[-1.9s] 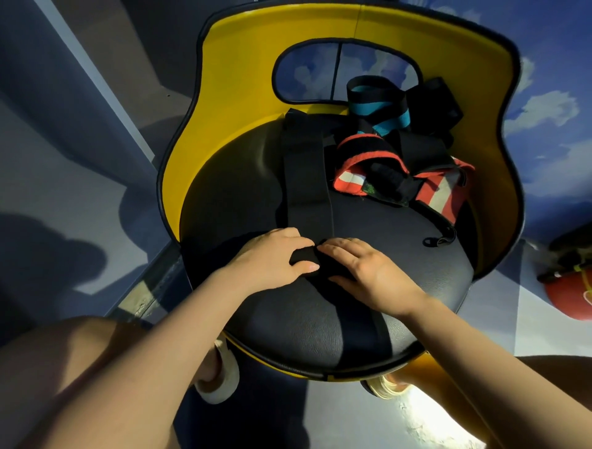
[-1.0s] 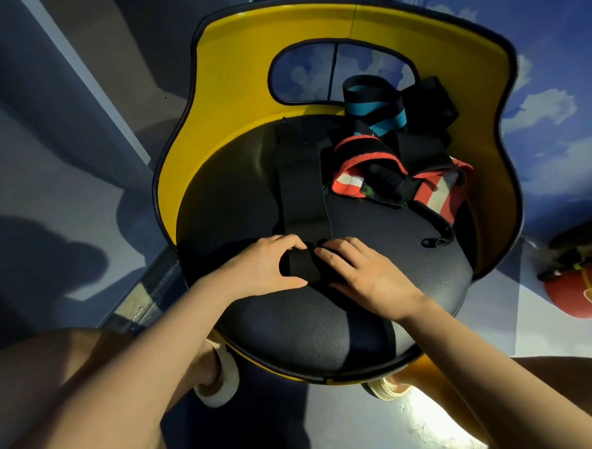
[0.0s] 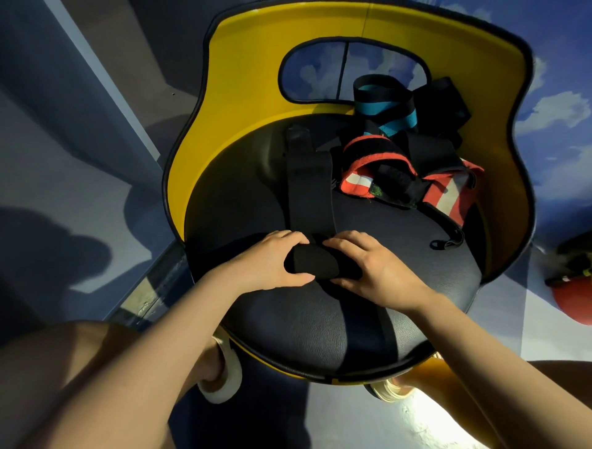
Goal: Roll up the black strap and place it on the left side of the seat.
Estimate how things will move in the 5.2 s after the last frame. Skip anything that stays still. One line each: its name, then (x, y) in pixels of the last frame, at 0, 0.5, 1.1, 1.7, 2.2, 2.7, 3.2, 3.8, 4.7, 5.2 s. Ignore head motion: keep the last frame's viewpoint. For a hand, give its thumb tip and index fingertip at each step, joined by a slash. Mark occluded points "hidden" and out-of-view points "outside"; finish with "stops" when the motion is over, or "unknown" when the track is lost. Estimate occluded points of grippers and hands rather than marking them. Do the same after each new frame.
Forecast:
black strap with yellow Sharp Sword label: (313, 220) (314, 218) (314, 220) (318, 226) (319, 237) (312, 242) (316, 246) (315, 246) (314, 248) (311, 240)
left hand: (313, 275)/(310, 241) (316, 266)/(298, 222) (312, 272)/(297, 222) (315, 266)/(316, 231) (321, 288)/(321, 234) (309, 285)/(311, 240) (313, 287)/(315, 234) (314, 278)/(313, 236) (308, 285)/(314, 239) (309, 287)/(313, 240)
right hand: (332, 282)/(323, 239) (328, 272)/(325, 228) (323, 272)/(325, 236) (327, 274)/(325, 233) (328, 285)/(322, 241) (323, 289)/(317, 242) (327, 287)/(317, 240) (323, 284)/(319, 239) (330, 204)/(331, 225) (311, 195)/(317, 189)

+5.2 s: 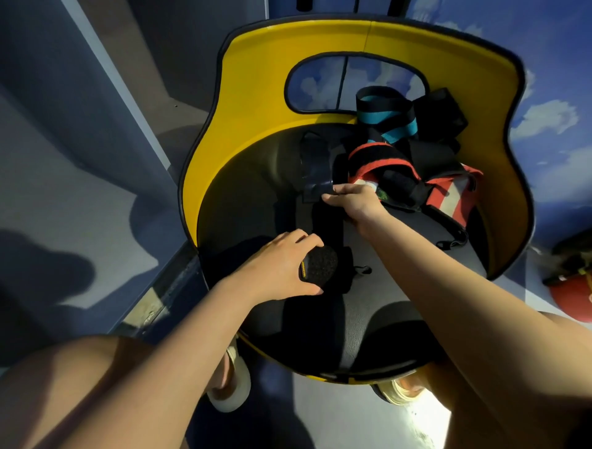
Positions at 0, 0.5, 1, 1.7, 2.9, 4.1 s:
black strap with yellow Sharp Sword label: (324, 243) (322, 243) (323, 246) (323, 230) (322, 231) (326, 225)
left hand: (325, 288)/(327, 242) (327, 278)/(325, 236) (327, 267)/(320, 229) (321, 261)/(316, 210) (317, 260)/(319, 204) (313, 249)/(327, 193)
right hand: (321, 200)/(327, 194) (323, 200)/(334, 191) (337, 295)/(330, 236) (334, 255)/(321, 216) (331, 249)/(324, 217) (333, 253)/(329, 197)

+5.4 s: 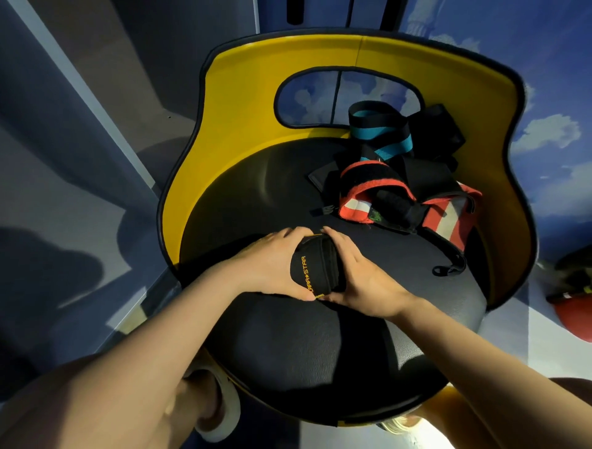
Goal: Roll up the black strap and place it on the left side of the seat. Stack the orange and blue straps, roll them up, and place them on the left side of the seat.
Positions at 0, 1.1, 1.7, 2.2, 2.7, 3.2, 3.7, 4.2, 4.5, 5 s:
black strap with yellow Sharp Sword label: (316, 265) (310, 230) (297, 210) (261, 215) (228, 216) (210, 192) (211, 192) (200, 190) stops
orange strap with white stripe: (401, 197) (401, 197) (401, 197) (401, 197) (401, 197) (401, 197) (401, 197) (401, 197) (401, 197) (421, 179)
left hand: (312, 294)/(315, 229) (308, 269)/(306, 206) (317, 234)/(278, 188) (266, 243)/(257, 187) (236, 248)/(220, 182) (210, 215)/(200, 160) (209, 209)/(195, 155) (268, 187)/(259, 135) (347, 205)/(339, 167) (360, 141)/(355, 123)
right hand: (319, 298)/(323, 225) (321, 265)/(316, 207) (299, 241)/(315, 193) (282, 234)/(288, 190) (249, 240)/(257, 196) (222, 211)/(229, 179) (219, 212)/(227, 178) (328, 194)/(329, 192) (395, 172)/(377, 193) (374, 169)/(377, 189)

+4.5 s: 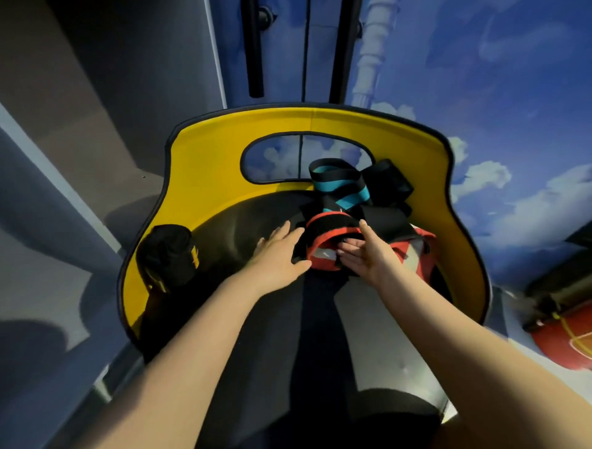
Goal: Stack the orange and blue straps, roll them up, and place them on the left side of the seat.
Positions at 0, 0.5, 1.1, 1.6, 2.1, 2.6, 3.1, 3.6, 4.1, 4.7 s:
orange strap with white stripe: (340, 239) (374, 230) (334, 279) (308, 283) (308, 283) (304, 288) (288, 294) (270, 299) (274, 298) (276, 283)
black XUEYING wrist wrap: (387, 225) (387, 225) (369, 228) (367, 229) (366, 230) (364, 232) (367, 230) (366, 237) (394, 248) (394, 248)
left hand: (310, 258)/(301, 221) (316, 198)/(311, 182) (287, 287)/(290, 281) (230, 258)/(255, 259) (295, 229)/(305, 219) (336, 255)/(336, 248) (303, 249)/(304, 240) (287, 208)/(285, 201) (252, 209)/(252, 201) (256, 209)/(247, 198)
right hand: (354, 222)/(341, 242) (332, 222)/(336, 240) (358, 239)/(364, 253) (346, 261)/(338, 239) (365, 254)/(365, 244) (376, 239)/(383, 237) (394, 234)/(400, 234) (374, 236)/(379, 222) (273, 219)/(268, 214) (276, 197)/(281, 194)

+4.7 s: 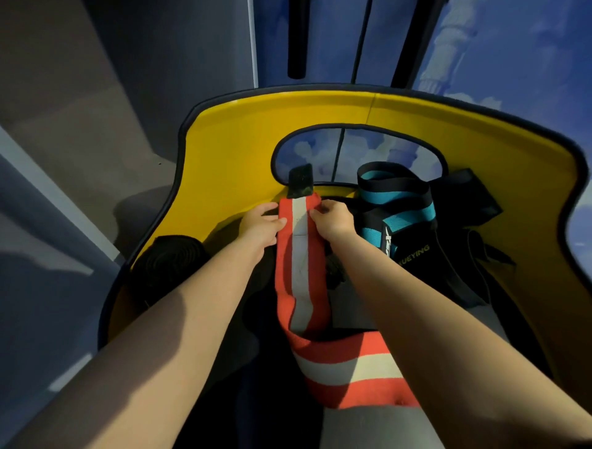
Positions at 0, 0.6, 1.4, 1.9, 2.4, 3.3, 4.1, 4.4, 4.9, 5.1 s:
orange strap with white stripe: (307, 319) (309, 327) (327, 331) (325, 333) (328, 361) (333, 402) (344, 397) stops
black strap with blue stripe: (396, 211) (396, 211) (396, 211) (396, 211) (396, 211) (396, 211) (415, 223) (408, 237) (382, 248) (369, 247)
left hand: (286, 218)/(276, 203) (290, 271)/(292, 239) (312, 284)/(304, 246) (305, 315)/(311, 272) (323, 385)/(319, 308) outside/(324, 357) (427, 282)/(402, 224) (395, 255)/(388, 232) (342, 251)/(364, 231) (326, 253)/(338, 216)
right hand: (313, 206)/(318, 202) (355, 270)/(346, 241) (309, 299)/(308, 261) (322, 342)/(310, 290) (339, 397)/(325, 328) (333, 448)/(330, 345) (413, 288)/(425, 254) (417, 292)/(443, 247) (394, 295)/(398, 243) (383, 281)/(399, 252)

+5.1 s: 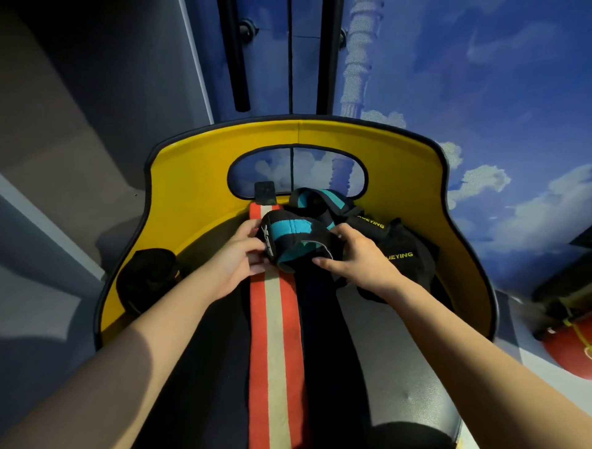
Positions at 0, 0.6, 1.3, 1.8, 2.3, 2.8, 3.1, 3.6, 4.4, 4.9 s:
black strap with blue stripe: (300, 236) (282, 238) (277, 250) (285, 277) (275, 282) (279, 282) (269, 267) (285, 274) (267, 291) (271, 313)
left hand: (267, 245)/(275, 216) (248, 230)/(252, 221) (253, 209)/(257, 199) (264, 205)/(263, 202) (245, 242)/(240, 250) (273, 300)/(266, 291) (251, 253)/(248, 249) (257, 207)/(260, 231) (257, 339)/(250, 325) (257, 364)/(251, 341)
right hand: (313, 260)/(323, 237) (303, 231)/(295, 227) (279, 255)/(284, 255) (278, 259)/(283, 266) (277, 268)/(292, 286) (281, 267)/(278, 263) (268, 299)/(271, 275) (277, 244)/(273, 237) (285, 302)/(288, 306) (292, 368)/(289, 359)

